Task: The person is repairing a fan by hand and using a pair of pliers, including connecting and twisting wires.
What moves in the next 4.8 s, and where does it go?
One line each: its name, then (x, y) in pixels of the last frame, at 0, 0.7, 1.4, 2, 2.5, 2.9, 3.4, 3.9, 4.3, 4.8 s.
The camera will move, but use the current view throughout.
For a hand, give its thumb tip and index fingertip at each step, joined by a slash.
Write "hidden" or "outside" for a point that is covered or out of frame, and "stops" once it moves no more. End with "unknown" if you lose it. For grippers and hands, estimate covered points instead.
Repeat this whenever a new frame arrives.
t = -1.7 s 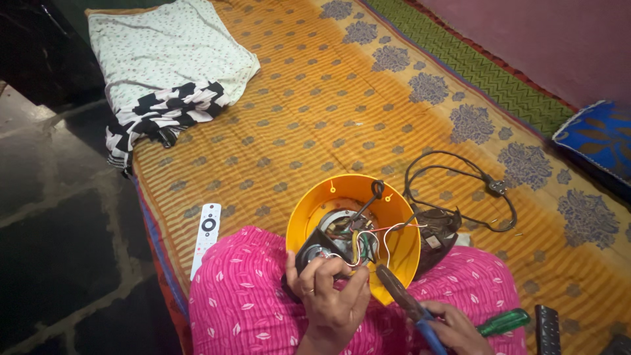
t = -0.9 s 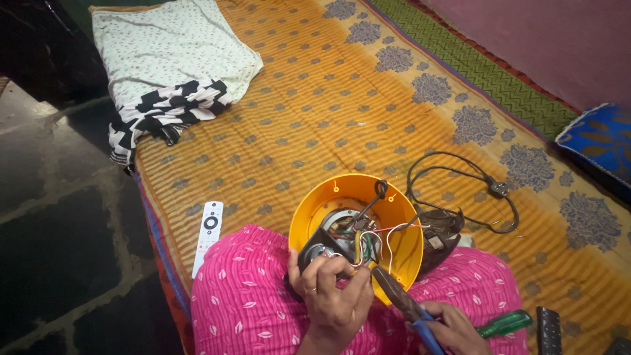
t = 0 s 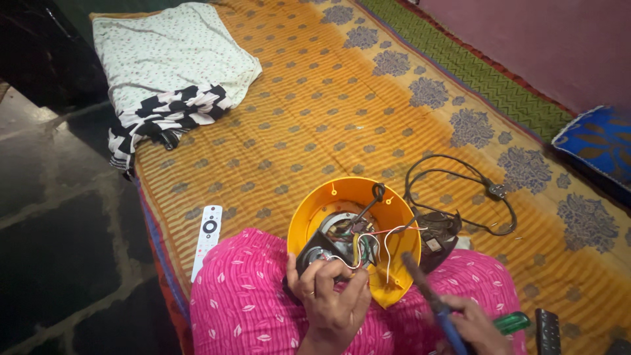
blue-handled pliers: (436, 306) (411, 314) (416, 309) (428, 303) (445, 302) (441, 314) (447, 315) stops
left hand: (366, 280)/(364, 271) (366, 280)/(365, 270) (369, 282)/(366, 276) (368, 281)/(364, 273) (364, 279)/(359, 272) (363, 276)/(360, 272) (359, 282)/(353, 278) (354, 290)/(344, 289) (329, 289)/(324, 284) (332, 301)/(275, 256)
right hand: (442, 317)/(432, 315) (425, 339)/(419, 322) (425, 341)/(418, 320) (441, 319)/(433, 306) (445, 342)/(449, 316) (447, 337)/(468, 324) (370, 292)/(365, 266) (359, 291)/(356, 283) (357, 285)/(356, 280) (354, 284)/(356, 279)

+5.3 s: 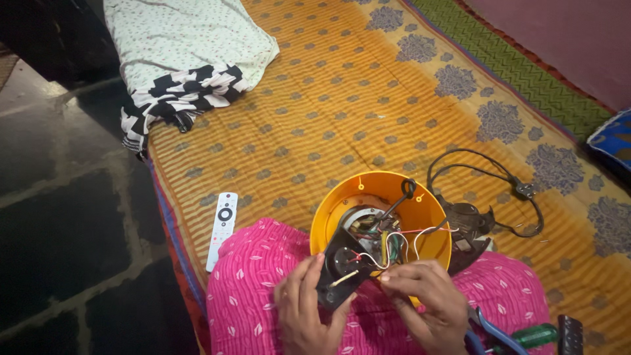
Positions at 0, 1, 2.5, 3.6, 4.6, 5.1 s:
black switch panel: (342, 268) (346, 266) (348, 269) (353, 264) (360, 268) (364, 269)
left hand: (349, 295)/(316, 257) (349, 288)/(332, 276) (347, 289)/(331, 278) (348, 295)/(356, 282) (361, 299)/(354, 280) (371, 297)/(356, 296)
right hand: (387, 293)/(388, 281) (381, 290)/(380, 277) (381, 285)/(387, 273) (378, 276)/(406, 300) (382, 287)/(413, 289) (388, 292)/(414, 278)

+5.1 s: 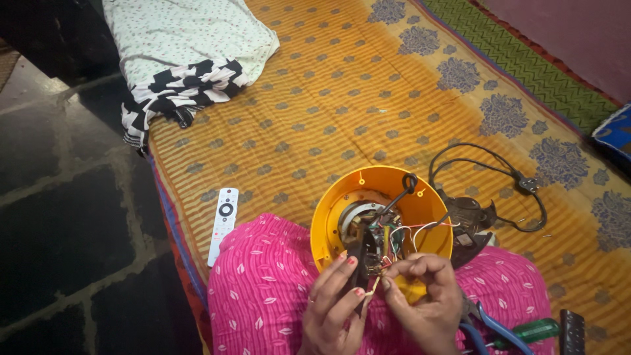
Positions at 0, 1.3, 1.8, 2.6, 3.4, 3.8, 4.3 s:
black switch panel: (365, 261) (351, 266) (350, 265) (358, 267) stops
short cream wire: (375, 286) (375, 286) (365, 282) (376, 304) (361, 314) (371, 317) (371, 317)
left hand: (372, 290)/(357, 289) (369, 295)/(326, 267) (367, 293)/(327, 267) (354, 291)/(335, 279) (354, 295)/(349, 274) (369, 294)/(353, 283) (358, 293)/(365, 290)
right hand: (388, 285)/(415, 271) (375, 282)/(376, 266) (370, 283)/(373, 264) (372, 301)/(377, 291) (371, 311)/(373, 296) (396, 282)/(401, 269) (385, 280)/(387, 273)

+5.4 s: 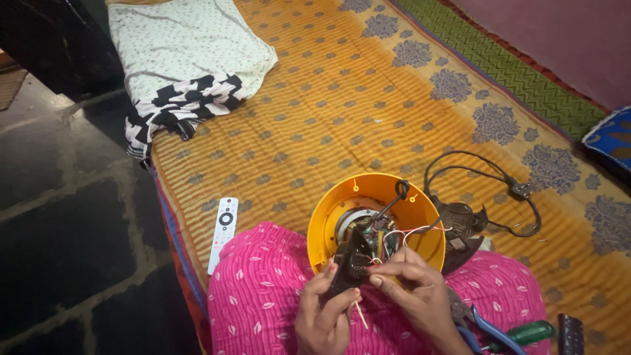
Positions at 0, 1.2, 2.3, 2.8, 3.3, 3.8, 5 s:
black switch panel: (350, 265) (350, 269) (347, 273) (351, 273) (351, 270) (351, 272) (356, 283)
left hand: (349, 297)/(355, 289) (349, 296)/(354, 291) (357, 302)/(318, 279) (358, 301)/(333, 284) (359, 301)/(351, 292) (361, 300)/(328, 282) (355, 312)/(340, 253)
right hand: (375, 281)/(373, 270) (374, 283)/(370, 275) (364, 287)/(381, 278) (374, 283)/(381, 277) (375, 286)/(380, 277) (374, 288)/(387, 267) (389, 286)/(397, 279)

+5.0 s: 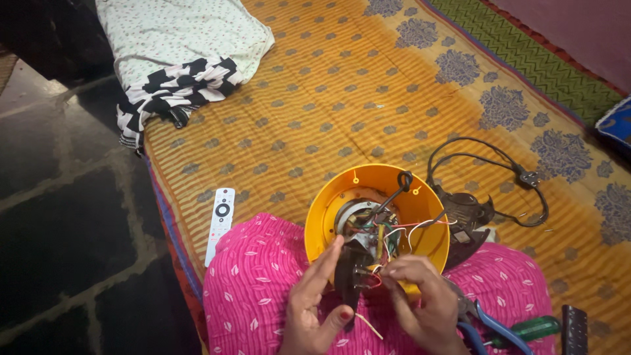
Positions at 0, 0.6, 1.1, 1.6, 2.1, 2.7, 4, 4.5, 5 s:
black switch panel: (351, 278) (353, 282) (338, 274) (334, 273) (335, 273) (336, 275) (341, 276) stops
long white switch wire: (385, 246) (385, 246) (385, 246) (385, 246) (385, 246) (375, 238) (424, 255) (419, 244) (417, 252)
left hand: (349, 309)/(335, 246) (353, 283)/(339, 243) (320, 262)/(317, 234) (312, 261)/(312, 235) (312, 262)/(310, 236) (313, 263)/(313, 237) (322, 266)/(319, 237) stops
right hand: (387, 280)/(395, 273) (386, 280)/(403, 283) (407, 274)/(409, 267) (398, 273)/(405, 264) (426, 256)/(430, 245) (400, 249)/(403, 221) (511, 252)/(501, 247) (504, 235)/(497, 224) (498, 230)/(495, 224)

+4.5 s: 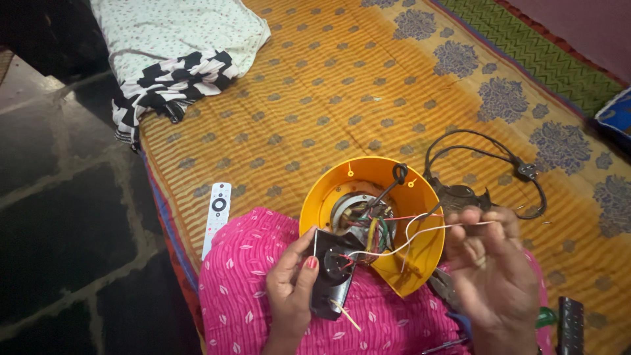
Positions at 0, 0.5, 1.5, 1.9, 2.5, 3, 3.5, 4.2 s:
long white switch wire: (410, 240) (409, 246) (371, 303) (363, 302) (344, 285) (337, 281) stops
left hand: (313, 262)/(312, 234) (314, 261)/(311, 232) (321, 276)/(318, 247) (349, 328)/(364, 339) (339, 324)/(329, 320) (330, 316)/(322, 313) (330, 312)/(322, 309) (329, 310)/(317, 308)
right hand: (497, 229)/(491, 218) (493, 224)/(490, 218) (481, 336)/(467, 354) (426, 343)/(420, 347) (411, 268)/(400, 250) (415, 270)/(409, 257) (416, 268)/(410, 258) (420, 270)/(413, 262)

